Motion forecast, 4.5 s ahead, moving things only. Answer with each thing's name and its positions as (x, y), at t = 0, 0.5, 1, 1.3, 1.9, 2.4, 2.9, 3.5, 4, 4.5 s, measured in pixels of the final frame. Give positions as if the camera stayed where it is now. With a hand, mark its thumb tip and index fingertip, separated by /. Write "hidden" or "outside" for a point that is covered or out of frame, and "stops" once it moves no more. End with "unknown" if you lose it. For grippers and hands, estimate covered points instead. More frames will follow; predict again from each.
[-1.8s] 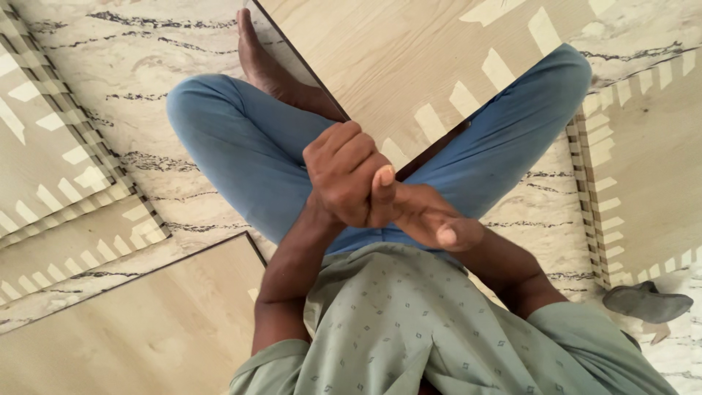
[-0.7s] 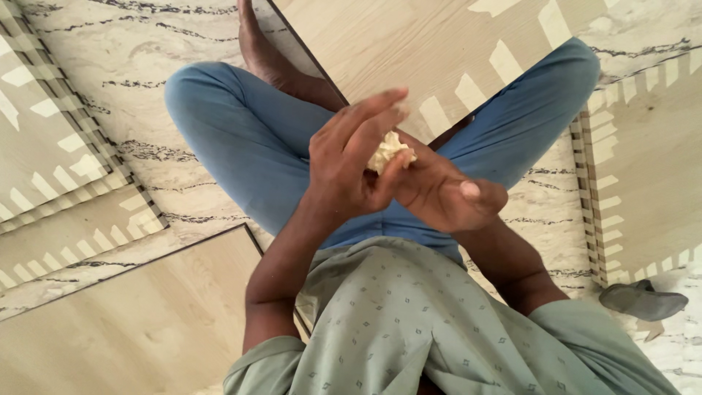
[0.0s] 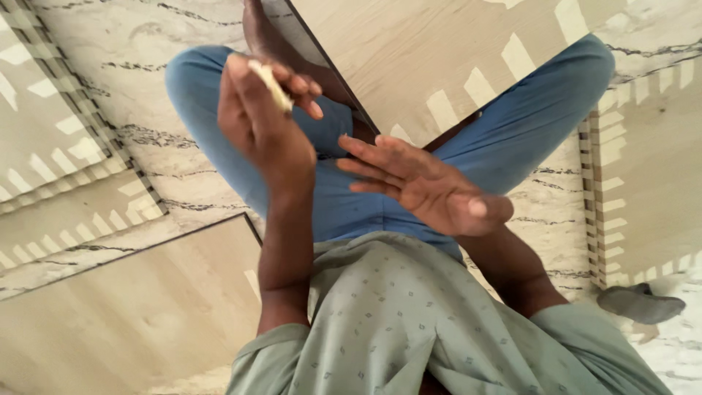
light wooden panel: (439, 49) (439, 49) (439, 49) (417, 95) (415, 99) (411, 96) (405, 106) (415, 103) (401, 104) (398, 102)
crumpled wad of masking tape: (271, 86) (287, 155) (278, 196) (344, 203) (351, 178) (356, 157) (332, 161) (325, 170) (319, 177) (363, 193)
left hand: (251, 76)/(293, 87) (267, 131)/(221, 70) (251, 166)/(288, 193) (350, 176)/(354, 154) (367, 130)/(379, 140) (366, 123)/(375, 138) (345, 134)/(353, 133) (333, 116)/(338, 104) (312, 149)/(321, 139) (353, 170)/(369, 155)
right hand: (475, 203)/(377, 140) (514, 139)/(377, 143) (448, 166)/(442, 137) (391, 177)/(398, 130) (391, 170)/(397, 134) (388, 159)/(395, 137) (397, 172)/(396, 169) (397, 200)/(394, 185) (431, 134)/(416, 112) (418, 150)/(417, 115)

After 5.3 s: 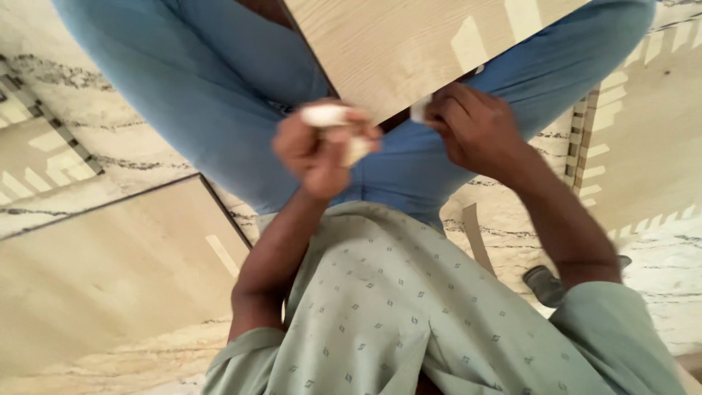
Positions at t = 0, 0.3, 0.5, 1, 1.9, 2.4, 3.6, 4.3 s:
light wooden panel: (411, 38) (411, 38) (407, 36) (391, 32) (395, 26) (387, 27) (384, 14) outside
crumpled wad of masking tape: (347, 140) (356, 150) (415, 115) (420, 124) (432, 146) hidden (458, 112) (460, 109)
left hand: (334, 119)/(346, 102) (353, 127)/(346, 80) (402, 117)/(399, 105) (376, 90)/(367, 73) (441, 128)/(455, 97) (440, 82)/(439, 73) (466, 100)/(472, 91) (471, 104)/(483, 50)
right hand: (431, 121)/(438, 118) (410, 128)/(416, 110) (420, 136)/(415, 126) (466, 74)/(480, 22) (478, 87)/(490, 90) (458, 130)/(458, 107) (531, 54)/(536, 62) (509, 5)/(519, 7)

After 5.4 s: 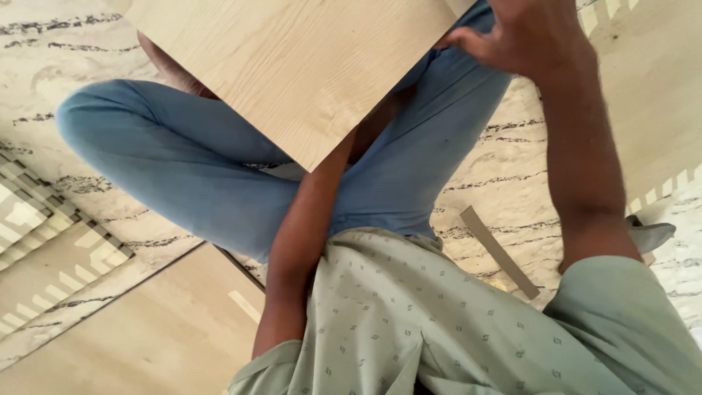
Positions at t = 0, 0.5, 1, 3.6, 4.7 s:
light wooden panel: (307, 55) (316, 56) (311, 50) (311, 23) (307, 5)
crumpled wad of masking tape: (401, 118) (400, 115) (453, 108) (507, 50) (362, 155)
left hand: (406, 83)/(403, 63) (408, 109)/(405, 87) (456, 100)/(454, 50) (507, 45)/(510, 56) (352, 142)/(355, 138)

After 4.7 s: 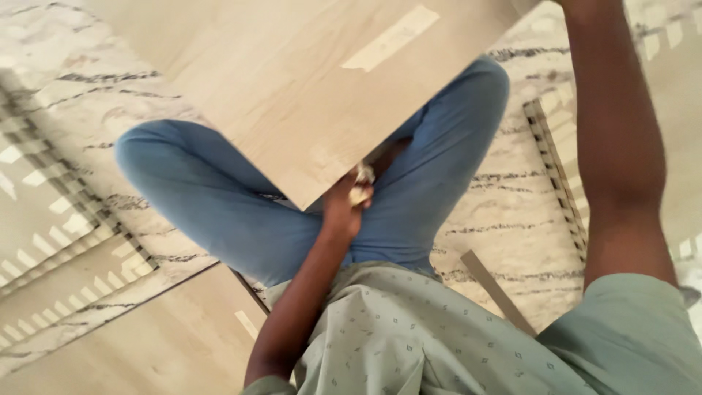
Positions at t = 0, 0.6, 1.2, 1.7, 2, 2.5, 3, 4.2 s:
light wooden panel: (313, 55) (290, 71) (216, 97) (211, 121) (203, 122) (161, 138) stops
crumpled wad of masking tape: (361, 184) (358, 214) (346, 238) (359, 265) (332, 296) (291, 214) (305, 204) (293, 222)
left hand: (351, 171)/(355, 169) (356, 211)/(368, 195) (344, 243)/(359, 218) (355, 285)/(358, 260) (330, 310)/(328, 265) (279, 230)/(275, 139) (306, 209)/(292, 158) (335, 241)/(317, 218)
right hand: outside (444, 23)/(451, 55) (368, 109)/(356, 123) (367, 119)/(352, 124) (366, 119)/(354, 126) (314, 213)/(326, 158) (348, 169)/(335, 169) (362, 269)/(311, 224)

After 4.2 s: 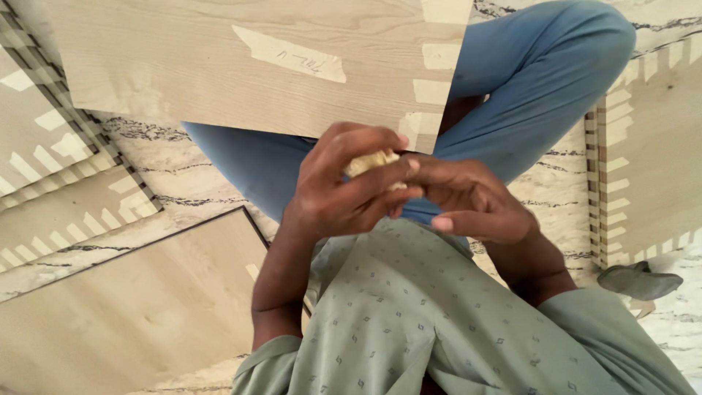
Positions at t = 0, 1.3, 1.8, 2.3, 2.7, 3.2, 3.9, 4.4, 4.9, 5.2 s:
light wooden panel: (263, 42) (270, 81) (269, 83) (274, 85) (268, 86) (281, 84) (294, 83) (299, 91) (294, 90) (285, 88)
crumpled wad of masking tape: (373, 167) (374, 172) (375, 174) (368, 178) (372, 169) (378, 176) (385, 186) (395, 188) (388, 163) (384, 173)
left hand: (421, 194)/(411, 164) (367, 126)/(381, 155) (370, 129)/(383, 154) (362, 136)/(374, 155) (397, 171)/(385, 144) (399, 198)/(398, 186) (389, 150)/(394, 159) (397, 147)/(407, 169) (404, 156)/(401, 151) (393, 139)/(388, 126)
right hand: (440, 227)/(390, 172) (416, 111)/(408, 111) (400, 119)/(405, 113) (469, 126)/(456, 120) (415, 161)/(405, 145) (419, 217)/(412, 200) (413, 152)/(438, 124) (433, 125)/(441, 129) (402, 186)/(413, 185) (413, 204)/(415, 191)

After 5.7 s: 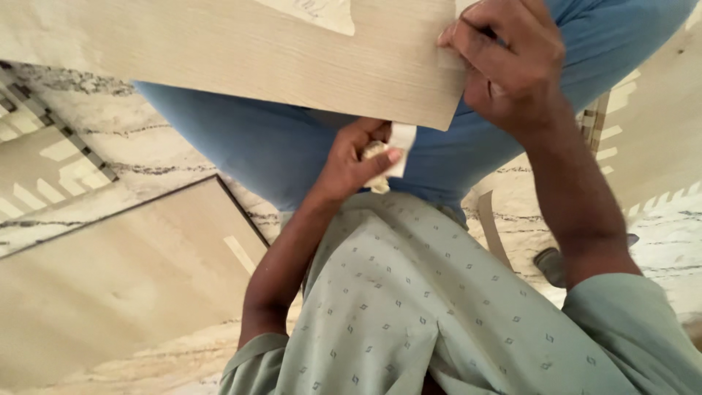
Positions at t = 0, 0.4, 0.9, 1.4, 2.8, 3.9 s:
light wooden panel: (252, 38) (242, 43) (247, 33) (235, 21) outside outside
crumpled wad of masking tape: (381, 165) (393, 160) (391, 159) (379, 162) (414, 182) (389, 206)
left hand: (396, 148)/(400, 121) (404, 128)/(410, 134) (397, 127)/(402, 139) (390, 132)/(392, 138) (435, 176)/(418, 119) (429, 201)/(419, 174)
right hand: (472, 40)/(453, 41) (450, 64)/(448, 49) (509, 66)/(493, 64) (420, 87)/(414, 69) (441, 161)/(444, 151) (410, 195)/(415, 165)

